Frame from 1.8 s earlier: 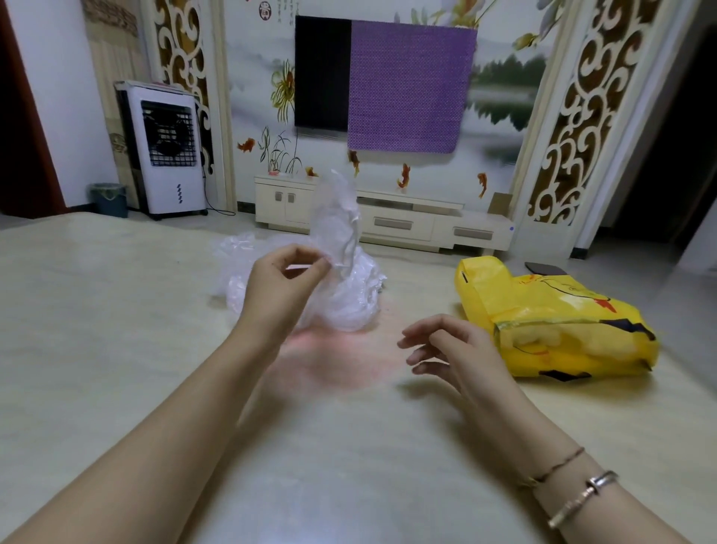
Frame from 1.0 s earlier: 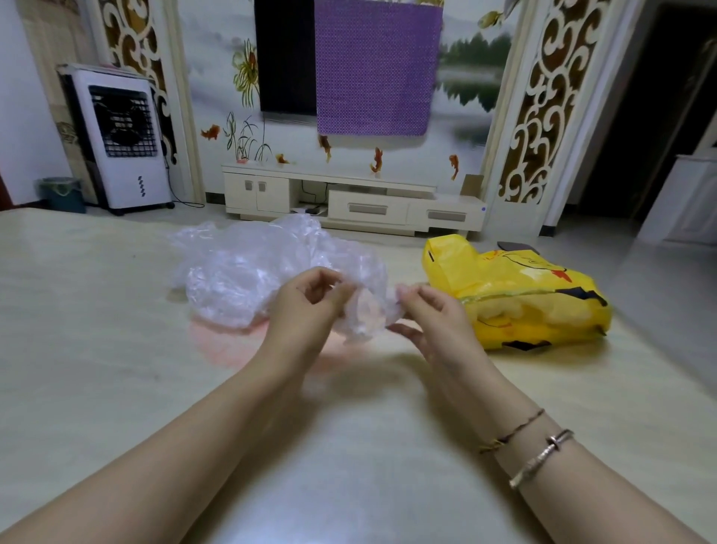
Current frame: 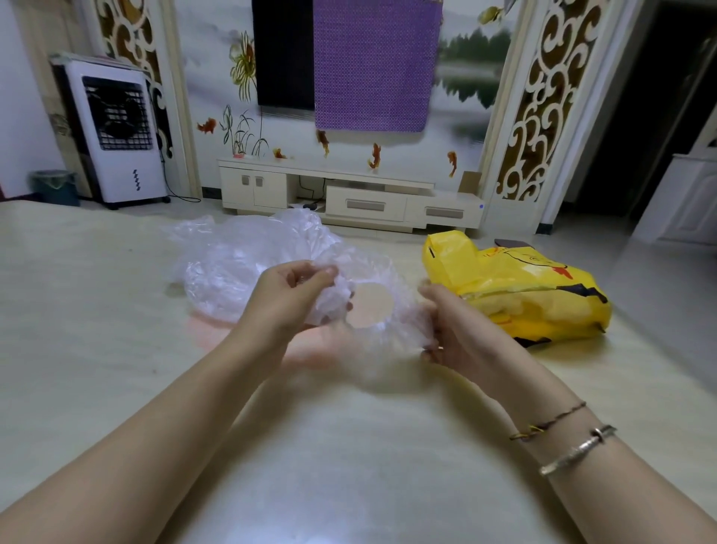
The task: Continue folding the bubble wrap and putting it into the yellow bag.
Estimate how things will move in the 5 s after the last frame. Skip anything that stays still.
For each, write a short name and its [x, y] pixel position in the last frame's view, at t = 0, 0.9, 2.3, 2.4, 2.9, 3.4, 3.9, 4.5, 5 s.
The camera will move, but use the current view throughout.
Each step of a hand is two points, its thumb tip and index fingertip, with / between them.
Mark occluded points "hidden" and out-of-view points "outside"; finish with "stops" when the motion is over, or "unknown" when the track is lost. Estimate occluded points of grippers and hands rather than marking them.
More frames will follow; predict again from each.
clear crinkled plastic wrap: [375, 320] [365, 317] [360, 350] [358, 353] [363, 346] [362, 341] [362, 329] [357, 336] [367, 324]
left hand: [334, 271]/[342, 275] [306, 285]/[309, 293] [360, 339]/[351, 309] [358, 357]/[345, 326] [352, 378]/[341, 343] [330, 318]/[324, 334] [332, 320]/[323, 325] [319, 309]/[307, 307] [338, 268]/[337, 268]
right hand: [410, 291]/[404, 317] [418, 290]/[417, 293] [374, 359]/[376, 315] [379, 375]/[378, 331] [394, 345]/[392, 345] [395, 372]/[386, 342] [400, 312]/[397, 336] [394, 317]/[412, 313] [405, 315]/[422, 318]

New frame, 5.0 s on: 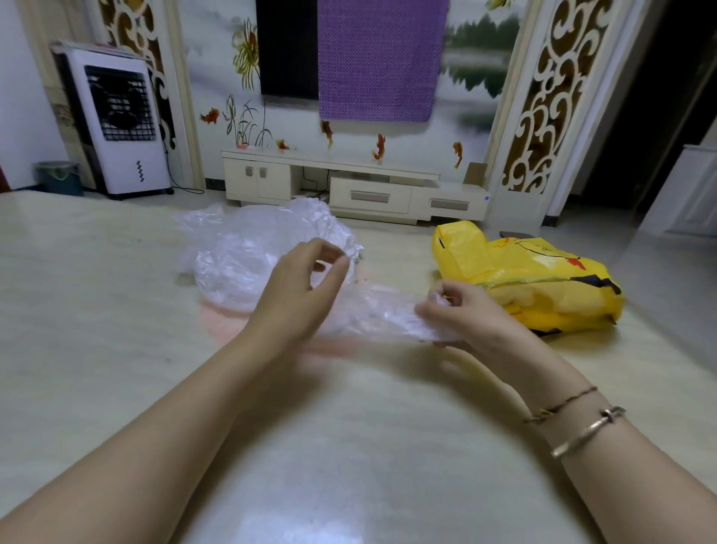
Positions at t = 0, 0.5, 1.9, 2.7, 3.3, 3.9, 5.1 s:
clear crinkled plastic wrap: [379, 314] [374, 325] [372, 318] [371, 316] [377, 324] [372, 328] [499, 292]
yellow cartoon-print bag: [529, 280] [529, 280] [529, 280] [529, 280] [529, 280] [529, 280] [546, 276]
left hand: [350, 257]/[349, 258] [387, 301]/[387, 279] [363, 323]/[355, 305] [375, 315]/[356, 287] [358, 321]/[365, 326] [353, 311]/[355, 321] [492, 282]/[487, 291]
right hand: [416, 305]/[434, 308] [427, 277]/[434, 263] [392, 324]/[403, 305] [388, 337]/[372, 321] [392, 308]/[398, 313] [384, 313]/[392, 321] [511, 298]/[490, 279]

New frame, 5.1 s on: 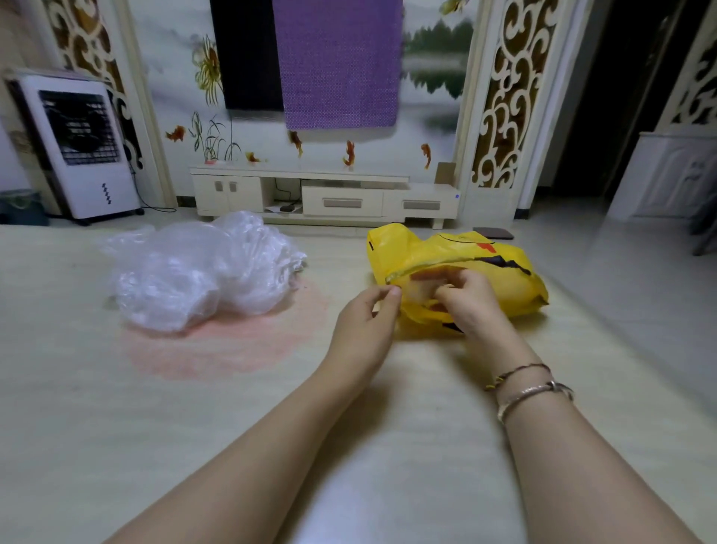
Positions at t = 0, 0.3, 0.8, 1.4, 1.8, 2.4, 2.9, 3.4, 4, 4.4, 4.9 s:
clear crinkled plastic wrap: hidden hidden hidden hidden [239, 265] [314, 286] [318, 299] [307, 308] [352, 320] [339, 331] [289, 323]
yellow cartoon-print bag: [459, 271] [454, 276] [457, 273] [442, 280] stops
left hand: [403, 281]/[409, 290] [396, 293]/[409, 310] [370, 280]/[385, 287] [234, 291]/[248, 266] [231, 269]/[250, 252] [220, 285]/[236, 252] [274, 295]/[288, 277] [307, 298]/[307, 304] [313, 314]/[315, 319] [295, 279]/[306, 300] [241, 266]/[231, 274]
right hand: [436, 295]/[412, 278] [406, 311]/[397, 310] [427, 304]/[407, 316] [313, 326]/[286, 334] [321, 315]/[289, 313] [326, 283]/[323, 290] [324, 279]/[326, 291] [310, 283]/[321, 304] [369, 255]/[372, 276] [335, 272]/[349, 283] [316, 307]/[311, 321]

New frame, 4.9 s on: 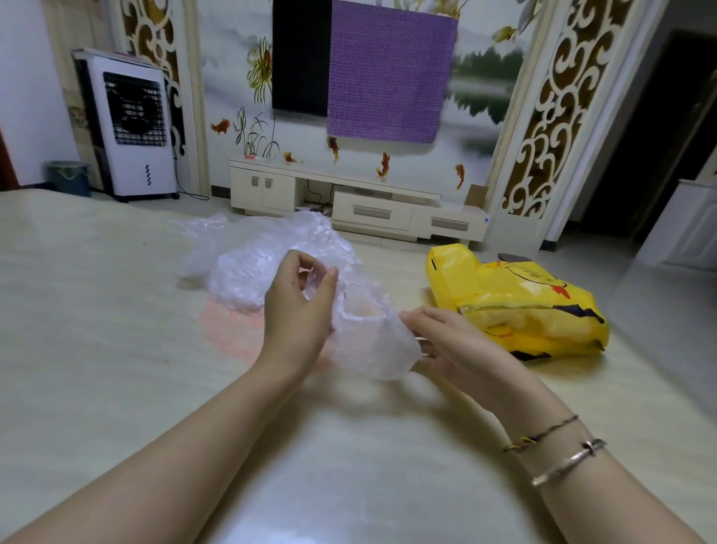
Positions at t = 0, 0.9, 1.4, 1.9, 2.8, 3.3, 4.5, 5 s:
clear crinkled plastic wrap: [370, 328] [398, 344] [371, 357] [365, 367] [374, 374] [372, 346] [361, 350] [349, 345]
left hand: [332, 267]/[323, 274] [371, 310]/[372, 329] [329, 315]/[305, 317] [357, 364]/[360, 337] [362, 409]/[359, 352] [324, 321]/[320, 344] [370, 329]/[369, 303] [336, 322]/[324, 290]
right hand: [395, 316]/[388, 329] [422, 282]/[407, 307] [417, 326]/[418, 331] [372, 367]/[380, 322] [412, 400]/[396, 364] [419, 330]/[432, 351] [416, 299]/[423, 295] [371, 375]/[362, 364]

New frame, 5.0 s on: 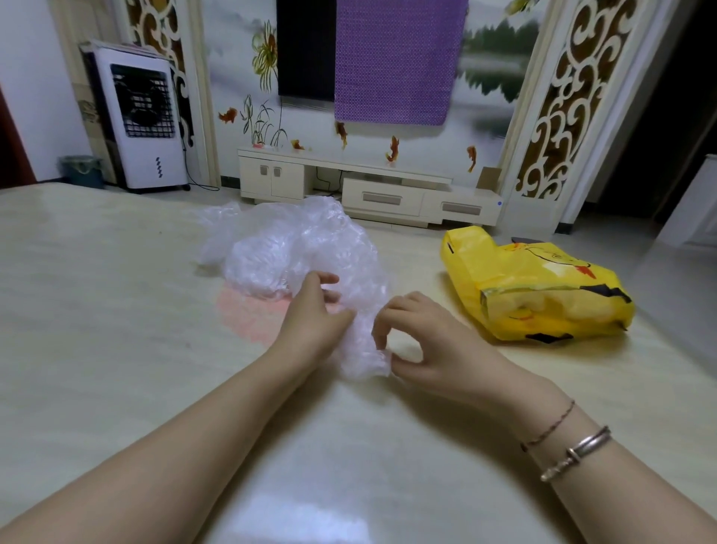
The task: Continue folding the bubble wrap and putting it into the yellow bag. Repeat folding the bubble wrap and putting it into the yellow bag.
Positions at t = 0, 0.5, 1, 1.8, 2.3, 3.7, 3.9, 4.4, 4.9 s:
clear crinkled plastic wrap: [365, 328] [376, 337] [376, 330] [377, 320] [385, 337] [543, 328] hidden hidden hidden
yellow cartoon-print bag: [536, 287] [536, 287] [536, 287] [536, 287] [536, 287] [556, 281] [549, 283] [544, 284] [543, 288]
left hand: [351, 305]/[338, 274] [366, 300]/[364, 324] [359, 330]/[353, 313] [385, 333]/[371, 298] [381, 314]/[371, 315] [504, 304]/[501, 312] [499, 305]/[494, 300] [485, 310]/[488, 306] [375, 290]/[383, 280]
right hand: [388, 356]/[379, 345] [391, 331]/[402, 352] [398, 328]/[400, 320] [395, 337]/[387, 332] [391, 319]/[395, 339] [552, 327]/[536, 317] [519, 303]/[514, 289] [506, 324]/[477, 296] [538, 313]/[493, 317]

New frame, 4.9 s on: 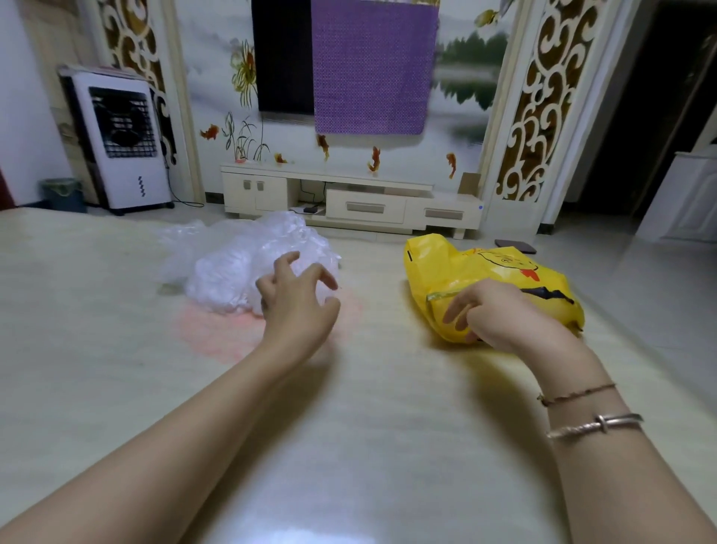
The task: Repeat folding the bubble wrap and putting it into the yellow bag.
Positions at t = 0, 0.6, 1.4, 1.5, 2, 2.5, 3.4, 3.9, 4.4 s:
clear crinkled plastic wrap: hidden [351, 295] [363, 292] [370, 301] [370, 336] [355, 317] [331, 337] [334, 342] [346, 348]
left hand: [330, 300]/[338, 290] [324, 291]/[341, 279] [310, 284]/[311, 285] [314, 302]/[316, 297] [350, 297]/[347, 304] [311, 275]/[300, 288] [281, 317]/[267, 307] [330, 361]/[314, 309] [337, 367]/[328, 334]
right hand: [484, 315]/[442, 321] [364, 305]/[362, 295] [411, 290]/[390, 276] [423, 280]/[405, 275] [391, 286]/[391, 292] [395, 302]/[393, 311] [379, 312]/[364, 286] [348, 349]/[362, 309] [364, 371]/[359, 326]

